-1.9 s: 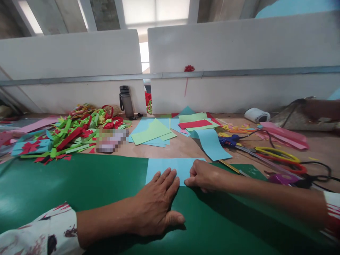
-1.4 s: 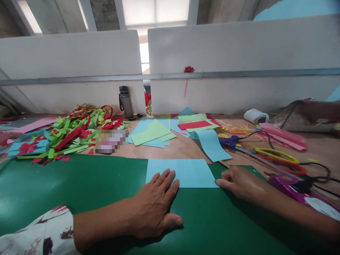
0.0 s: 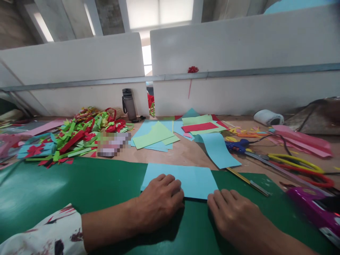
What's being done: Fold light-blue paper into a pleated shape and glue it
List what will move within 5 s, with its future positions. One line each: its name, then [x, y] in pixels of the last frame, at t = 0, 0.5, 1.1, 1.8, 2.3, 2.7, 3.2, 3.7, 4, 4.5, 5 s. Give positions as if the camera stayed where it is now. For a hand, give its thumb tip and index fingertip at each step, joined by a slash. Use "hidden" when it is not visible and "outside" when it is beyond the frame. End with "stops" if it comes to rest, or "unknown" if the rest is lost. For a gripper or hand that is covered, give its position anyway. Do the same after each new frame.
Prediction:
light-blue creased paper sheet: [181, 181] [175, 177] [174, 179] [176, 180] [175, 180] [173, 179] stops
left hand: [184, 204]/[181, 200] [176, 188]/[178, 193] [192, 246]/[181, 207] outside/[187, 213] outside/[185, 220] outside/[184, 218] outside/[187, 211] outside/[188, 210] outside/[189, 211] outside/[189, 211] outside/[190, 214]
right hand: [221, 204]/[215, 210] [206, 203]/[190, 200] [199, 207]/[197, 216] [196, 205]/[199, 216] [192, 204]/[201, 217] [194, 193]/[206, 202] [193, 191]/[201, 201] [193, 190]/[198, 198] [194, 189]/[198, 197] [195, 189]/[198, 197] [195, 212]/[190, 208]

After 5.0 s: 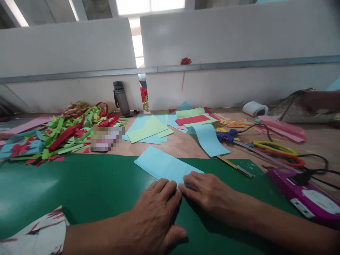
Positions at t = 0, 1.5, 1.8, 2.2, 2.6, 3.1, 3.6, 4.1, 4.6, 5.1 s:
left hand: [189, 234]/[184, 198] [188, 234]/[181, 203] [189, 237]/[180, 205] [189, 239]/[179, 206] [188, 236]/[180, 205] [188, 237]/[180, 206] [188, 238]/[180, 204] [137, 136]/[140, 131] [120, 130]/[118, 126] [140, 142]/[147, 131]
right hand: [188, 195]/[184, 193] [182, 188]/[187, 194] [180, 192]/[188, 192] [183, 193]/[192, 194] [194, 191]/[205, 191] [195, 178]/[204, 180] [184, 180]/[191, 178] [193, 170]/[197, 175] [192, 169]/[197, 174] [190, 175]/[192, 180]

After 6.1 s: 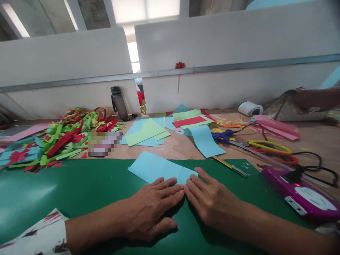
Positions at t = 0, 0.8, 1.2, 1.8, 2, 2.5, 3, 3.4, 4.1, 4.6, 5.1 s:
light-blue creased paper sheet: [164, 172] [161, 176] [161, 171] [171, 167] [172, 167] [171, 168] [171, 169] stops
left hand: [178, 231]/[189, 194] [173, 177]/[180, 163] [177, 177]/[183, 164] [160, 197]/[167, 195] [166, 200]/[169, 200] [166, 201]/[168, 206] [168, 196]/[167, 207] [166, 184]/[164, 192] [164, 183]/[162, 189] stops
right hand: [191, 193]/[187, 190] [190, 188]/[185, 184] [193, 175]/[191, 177] [200, 165]/[197, 168] [192, 182]/[182, 183] [190, 196]/[177, 197] [185, 190]/[179, 198] [186, 189]/[182, 195] [188, 191]/[177, 190] [186, 194]/[177, 197] [186, 195]/[178, 199]

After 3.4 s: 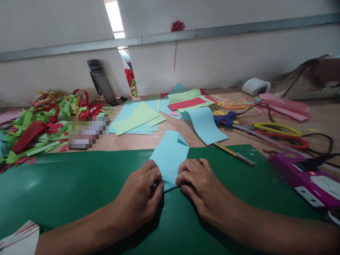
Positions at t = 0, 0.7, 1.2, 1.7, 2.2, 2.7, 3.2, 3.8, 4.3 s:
light-blue creased paper sheet: [170, 159] [170, 159] [170, 159] [170, 160] [168, 160] [167, 161] [168, 164] [165, 165] [166, 163]
left hand: [161, 181]/[158, 192] [158, 179]/[156, 187] [159, 179]/[156, 187] [157, 180]/[155, 183] [168, 206]/[164, 198] outside/[171, 204] [173, 254]/[169, 202] [152, 231]/[157, 206] [169, 239]/[168, 207]
right hand: [185, 184]/[180, 191] [188, 190]/[174, 186] [185, 193]/[174, 193] [185, 192]/[176, 195] [183, 194]/[177, 195] [192, 197]/[178, 192] [192, 195]/[178, 192] [188, 196]/[182, 196] [179, 181]/[183, 184]

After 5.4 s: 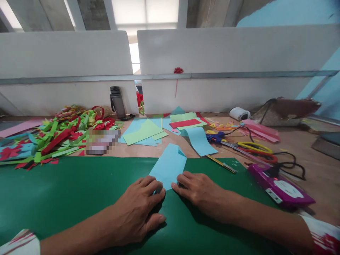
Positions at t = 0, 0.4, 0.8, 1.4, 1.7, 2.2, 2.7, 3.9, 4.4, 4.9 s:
light-blue creased paper sheet: [168, 167] [168, 168] [170, 165] [171, 165] [171, 165] [170, 164] [176, 170] [177, 176] stops
left hand: [166, 217]/[168, 201] [160, 218]/[164, 203] [176, 214]/[174, 199] [164, 190]/[174, 190] [163, 188]/[174, 191] [172, 192]/[173, 191] [162, 189]/[160, 194] [167, 215]/[169, 192] [174, 230]/[176, 190] [166, 203]/[175, 188]
right hand: [185, 194]/[173, 188] [186, 193]/[177, 190] [190, 179]/[177, 179] [185, 173]/[185, 173] [185, 174]/[185, 174] [183, 176]/[185, 178] [185, 187]/[186, 193] [204, 210]/[191, 182] [189, 217]/[174, 188] [197, 189]/[189, 182]

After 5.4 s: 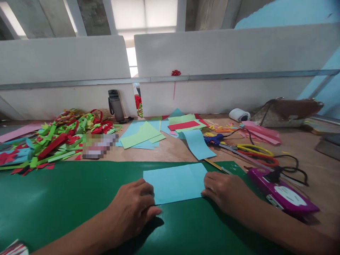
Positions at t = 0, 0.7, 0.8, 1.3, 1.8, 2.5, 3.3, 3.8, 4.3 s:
light-blue creased paper sheet: [176, 183] [169, 178] [167, 175] [164, 168] [159, 174] [168, 194] [172, 196] [179, 196] [168, 175]
left hand: [159, 204]/[152, 209] [159, 195]/[159, 198] [158, 189]/[157, 197] [150, 188]/[153, 191] [151, 154]/[149, 160] [171, 167]/[166, 170] [174, 162]/[169, 169] [164, 159]/[155, 164] [143, 155]/[135, 158]
right hand: [204, 188]/[208, 193] [195, 184]/[196, 196] [191, 182]/[191, 194] [192, 175]/[185, 174] [194, 174]/[186, 171] [173, 172]/[174, 174] [177, 170]/[172, 168] [184, 170]/[178, 152] [191, 162]/[188, 152]

